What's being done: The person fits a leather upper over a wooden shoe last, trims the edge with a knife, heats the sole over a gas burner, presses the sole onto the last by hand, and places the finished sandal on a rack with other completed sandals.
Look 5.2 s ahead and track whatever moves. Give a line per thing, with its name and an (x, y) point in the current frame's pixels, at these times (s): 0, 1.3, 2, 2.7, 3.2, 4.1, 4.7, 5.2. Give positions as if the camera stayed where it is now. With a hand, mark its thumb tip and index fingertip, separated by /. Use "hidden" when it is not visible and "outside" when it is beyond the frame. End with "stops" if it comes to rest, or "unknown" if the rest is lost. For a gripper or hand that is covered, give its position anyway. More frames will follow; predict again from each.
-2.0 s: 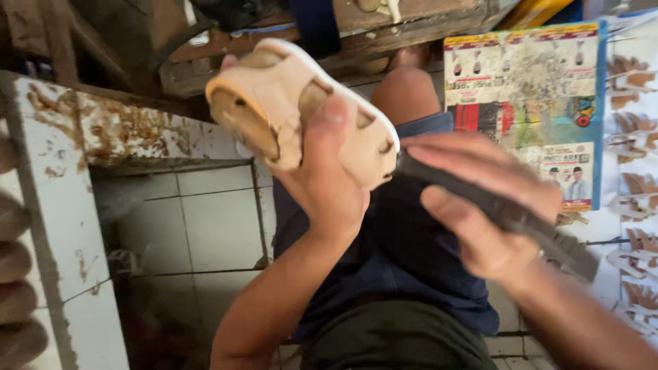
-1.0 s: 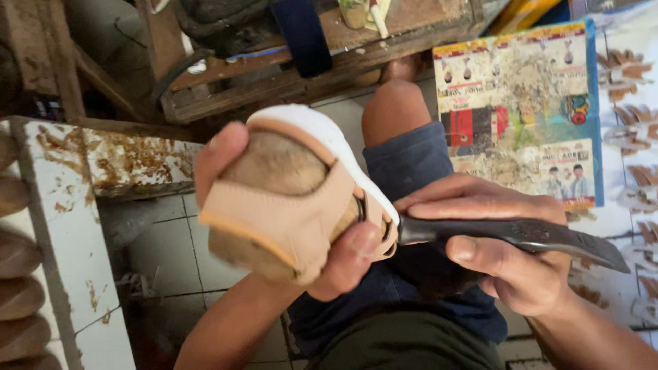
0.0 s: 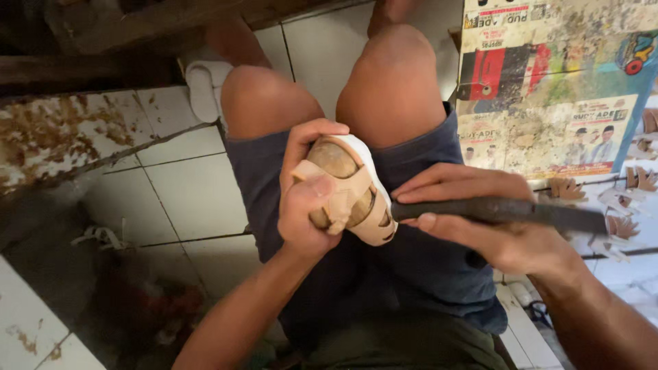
beige sandal with white sole on a last: (347, 190) (354, 190) (356, 191) (398, 208) (425, 200) (426, 301) (423, 113) (443, 113)
dark metal T-shaped cobbler's hammer: (496, 213) (496, 177) (484, 174) (534, 107) (557, 164) stops
left hand: (322, 187)/(339, 132) (341, 181)/(359, 132) (363, 209)/(370, 162) (427, 278)/(396, 156) (467, 264)/(420, 126) (462, 356)/(465, 262) (434, 148)/(433, 58) (453, 147)/(440, 46)
right hand: (430, 222)/(409, 201) (424, 208)/(405, 186) (419, 195)/(396, 168) (518, 105)/(541, 79) (423, 254)/(460, 193) (428, 348)/(422, 233) (469, 182)/(576, 7) (444, 121)/(458, 23)

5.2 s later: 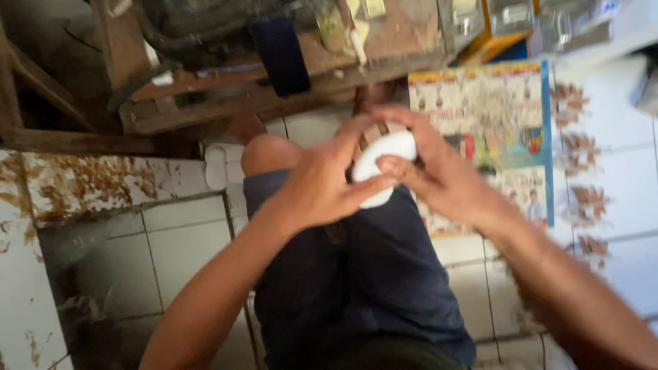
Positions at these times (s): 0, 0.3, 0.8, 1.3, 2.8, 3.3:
beige sandal with white sole on a last: (382, 162) (381, 162) (398, 207) (405, 246) (525, 167) (517, 118)
left hand: (391, 183)/(377, 127) (391, 185)/(376, 119) (408, 233)/(382, 159) (414, 258)/(376, 193) (367, 210)/(370, 191) (393, 203)/(383, 162)
right hand: (381, 165)/(384, 116) (380, 170)/(387, 114) (398, 229)/(436, 208) (409, 272)/(447, 248) (531, 175)/(513, 177) (534, 152)/(497, 139)

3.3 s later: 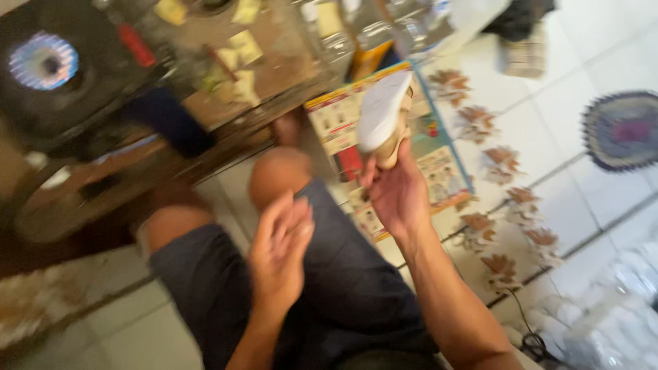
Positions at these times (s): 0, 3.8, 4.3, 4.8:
beige leather upper on a wooden last: hidden outside hidden (146, 252)
left hand: (307, 226)/(287, 192) outside unknown

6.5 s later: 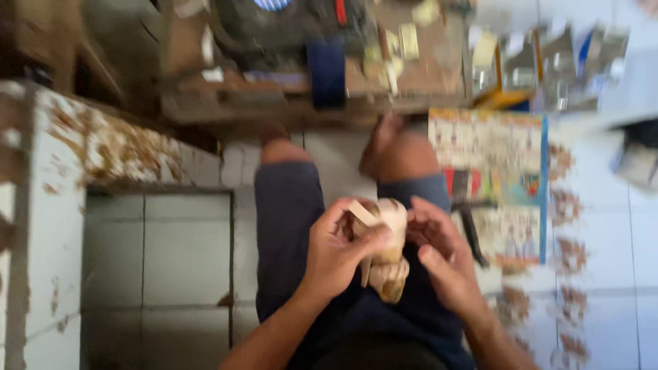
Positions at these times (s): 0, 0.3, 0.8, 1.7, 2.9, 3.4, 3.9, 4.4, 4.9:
beige leather upper on a wooden last: (386, 247) (380, 331) (372, 335) (373, 350) (437, 208) (426, 125) (446, 124) (439, 119) (410, 79)
white rubber sole: hidden hidden hidden hidden hidden hidden hidden (253, 180) (217, 178)
left hand: (385, 235)/(375, 209) (382, 316)/(372, 283) (364, 316)/(362, 301) (359, 314)/(369, 313) (327, 188)/(312, 155) (261, 153)/(263, 159) (259, 170)/(250, 172) (257, 177)/(246, 175) (228, 154)/(225, 150)
right hand: (423, 256)/(416, 208) (395, 309)/(386, 286) (385, 319)/(375, 295) (386, 340)/(377, 310) (478, 184)/(419, 177) (457, 105)/(415, 99) (486, 93)/(435, 93) (480, 86)/(428, 88) (438, 53)/(407, 47)

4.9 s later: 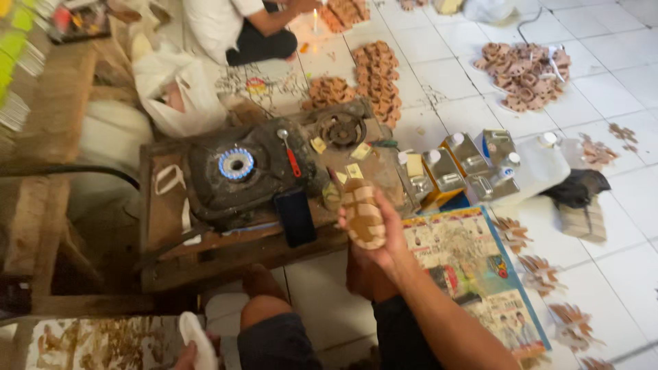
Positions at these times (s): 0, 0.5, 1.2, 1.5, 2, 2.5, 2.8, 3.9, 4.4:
beige leather upper on a wooden last: (363, 214) (332, 208) (331, 207) (324, 205) (318, 205) (322, 206) (324, 206) (317, 207) (212, 129)
white rubber sole: (197, 341) (183, 133) (191, 163) (173, 142) (176, 166) (185, 206) (198, 112) (234, 233) (251, 236)
left hand: (208, 311)/(204, 306) (193, 153)/(185, 137) (178, 161)/(190, 144) (183, 154)/(168, 133) (178, 166)/(164, 158) (186, 207)/(197, 193) (200, 144)/(177, 125) (228, 226)/(237, 213) (246, 228)/(244, 218)
right hand: (378, 192)/(354, 191) (346, 184)/(322, 186) (343, 182)/(321, 183) (336, 180)/(316, 182) (329, 178)/(308, 180) (338, 180)/(317, 178) (338, 179)/(315, 181) (321, 186)/(309, 188) (202, 129)/(212, 114)

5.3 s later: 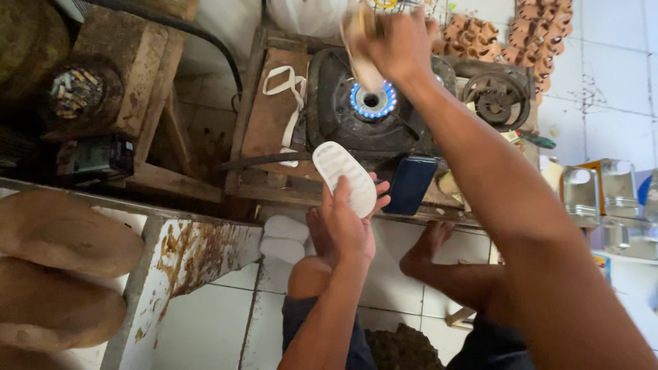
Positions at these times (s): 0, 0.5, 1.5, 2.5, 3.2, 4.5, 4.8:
beige leather upper on a wooden last: (364, 46) (436, 166) (464, 160) outside outside outside outside
white rubber sole: (344, 179) (379, 71) (361, 223) outside outside outside outside
left hand: (343, 179)/(351, 167) (383, 89)/(371, 49) (355, 217)/(365, 196) (447, 368)/(468, 311) outside/(454, 324) outside outside
right hand: (354, 40)/(373, 31) (433, 150)/(437, 139) (497, 124)/(458, 119) outside/(567, 364) outside/(509, 358) outside outside

